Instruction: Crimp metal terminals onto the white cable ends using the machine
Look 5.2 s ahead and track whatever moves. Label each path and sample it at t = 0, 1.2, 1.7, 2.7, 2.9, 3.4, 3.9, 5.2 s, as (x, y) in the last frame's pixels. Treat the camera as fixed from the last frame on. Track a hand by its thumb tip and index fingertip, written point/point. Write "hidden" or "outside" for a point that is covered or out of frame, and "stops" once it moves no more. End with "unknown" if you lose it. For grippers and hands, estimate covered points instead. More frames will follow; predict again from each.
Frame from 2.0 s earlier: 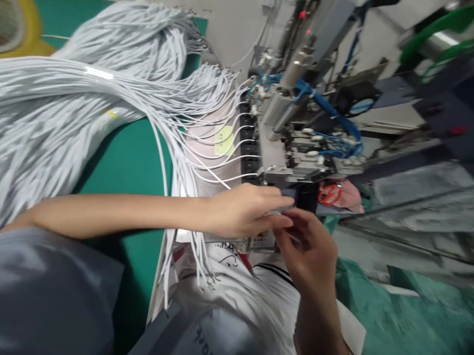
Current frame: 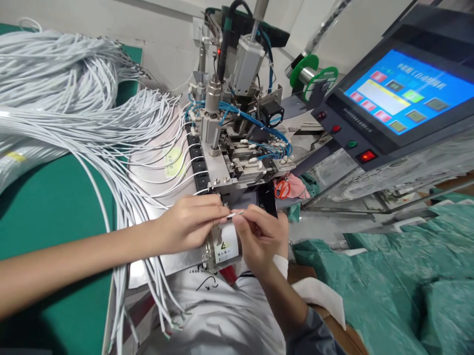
white cable: (231, 214) (226, 207) (224, 206) (213, 198) (213, 200) (195, 174) stops
white cable: hidden hidden hidden hidden (156, 289) (231, 217) (232, 213) (226, 210)
left hand: (220, 218)/(232, 221) (205, 210)/(221, 203) (208, 209)/(222, 202) (185, 199)/(188, 201) (187, 197)/(190, 202) (227, 217)/(235, 213) (226, 214)/(234, 218) (225, 212)/(224, 220)
right hand: (235, 217)/(230, 219) (230, 200)/(232, 212) (230, 198)/(232, 210) (179, 283)/(178, 284) (161, 290)/(165, 304) (234, 217)/(240, 208) (237, 214)/(232, 212) (232, 204)/(231, 220)

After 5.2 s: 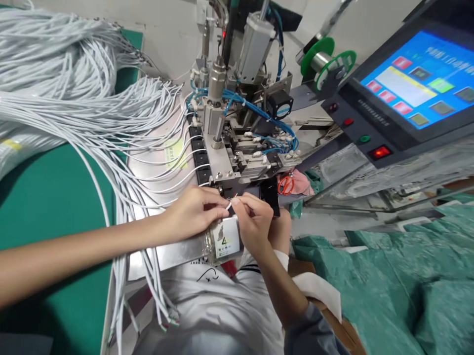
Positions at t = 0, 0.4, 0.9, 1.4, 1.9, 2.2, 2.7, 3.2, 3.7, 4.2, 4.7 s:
white cable: (229, 205) (226, 200) (227, 200) (227, 200) (226, 199) (220, 201) (211, 190) (199, 186) stops
white cable: hidden hidden hidden hidden hidden hidden (157, 283) (198, 257) (238, 206) (237, 205) (234, 203)
left hand: (228, 207)/(226, 215) (218, 204)/(218, 209) (213, 206)/(223, 204) (209, 205)/(222, 203) (202, 207)/(219, 202) (197, 212)/(195, 214) (190, 191)/(192, 194) (229, 216)/(225, 216) (224, 203)/(230, 210) (226, 206)/(236, 208) (226, 206)/(233, 213)
right hand: (235, 199)/(234, 215) (234, 196)/(231, 200) (231, 197)/(232, 204) (230, 197)/(233, 204) (229, 194)/(235, 205) (232, 192)/(235, 202) (159, 280)/(156, 279) (205, 248)/(202, 245) (235, 208)/(245, 190) (240, 204)/(240, 195) (235, 204)/(233, 205)

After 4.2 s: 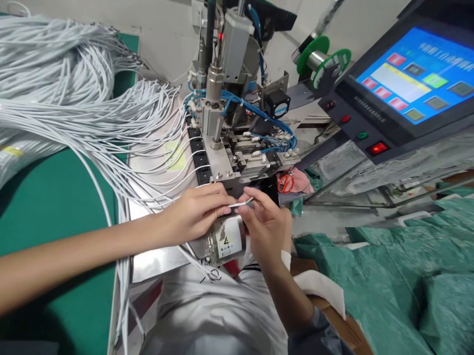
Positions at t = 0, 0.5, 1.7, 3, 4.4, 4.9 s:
white cable: (238, 204) (235, 203) (232, 204) (229, 200) (207, 188) (213, 189)
left hand: (227, 206)/(237, 207) (228, 206)/(234, 213) (219, 207)/(225, 211) (203, 206)/(228, 199) (190, 197)/(197, 197) (190, 191)/(193, 196)
right hand: (241, 204)/(240, 195) (236, 204)/(234, 205) (238, 201)/(247, 221) (232, 196)/(233, 204) (240, 216)/(236, 223) (182, 270)/(177, 257)

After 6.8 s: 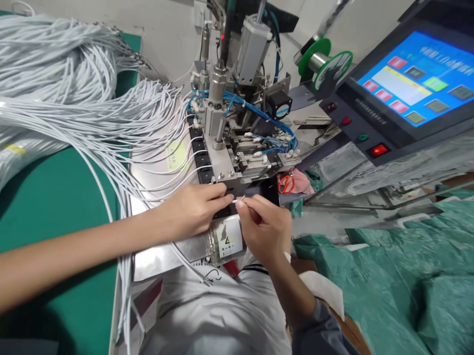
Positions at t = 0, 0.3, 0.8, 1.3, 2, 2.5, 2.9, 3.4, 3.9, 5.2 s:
white cable: (236, 201) (232, 202) (229, 200) (231, 202) (231, 202) (231, 202) (221, 202) (210, 184) (203, 187) (203, 187)
white cable: hidden hidden hidden hidden hidden hidden hidden (190, 263) (237, 208) (229, 200)
left hand: (221, 204)/(230, 204) (222, 204)/(224, 210) (215, 206)/(219, 207) (205, 208)/(229, 198) (207, 207)/(228, 200) (209, 207)/(227, 199) (193, 208)/(198, 213) (190, 192)/(195, 197) (231, 219)/(240, 202) (220, 204)/(224, 209)
right hand: (240, 202)/(236, 213) (238, 200)/(247, 221) (239, 195)/(234, 201) (234, 195)/(232, 202) (234, 195)/(231, 200) (231, 195)/(233, 202) (243, 192)/(246, 204) (189, 269)/(185, 265) (229, 225)/(234, 205) (233, 199)/(234, 216)

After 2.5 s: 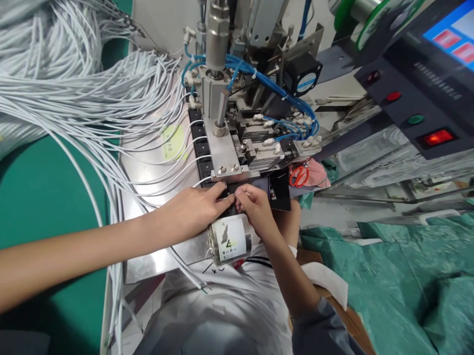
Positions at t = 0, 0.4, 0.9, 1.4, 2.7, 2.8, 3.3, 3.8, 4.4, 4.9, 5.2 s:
white cable: (235, 197) (223, 198) (210, 179) (202, 180) stops
white cable: hidden hidden (186, 267) (240, 212) (229, 204) (228, 207) (231, 195) stops
left hand: (209, 205)/(230, 196) (190, 206)/(196, 212) (186, 188)/(193, 192) (231, 229)/(244, 205) (217, 209)/(224, 213) (212, 209)/(218, 212) (216, 205)/(217, 205) (215, 202)/(217, 201) (207, 201)/(228, 195) stops
right hand: (235, 191)/(236, 199) (249, 188)/(252, 202) (184, 275)/(181, 269) (229, 233)/(237, 207) (235, 203)/(235, 224) (233, 207)/(242, 235) (244, 197)/(236, 202) (239, 194)/(236, 198) (235, 193)/(236, 200) (237, 189)/(236, 200) (236, 187)/(235, 199)

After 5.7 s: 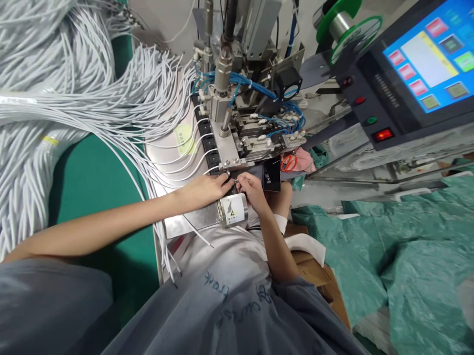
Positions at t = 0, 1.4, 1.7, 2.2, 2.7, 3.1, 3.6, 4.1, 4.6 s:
white cable: (236, 180) (236, 181) (235, 181) (227, 183) (222, 176) hidden hidden hidden hidden
white cable: (203, 239) (203, 239) (203, 239) (203, 239) (198, 234) (242, 191) (234, 185) stops
left hand: (219, 185)/(231, 180) (218, 186)/(231, 180) (218, 186)/(232, 180) (209, 188)/(210, 191) (218, 184)/(215, 182) (232, 193)/(241, 186) (230, 187)/(234, 188) (228, 186)/(235, 190) (234, 186)/(234, 193)
right hand: (238, 177)/(239, 184) (238, 177)/(238, 184) (238, 177)/(239, 184) (239, 176)/(241, 185) (203, 235)/(198, 235) (237, 194)/(241, 189) (237, 184)/(231, 183) stops

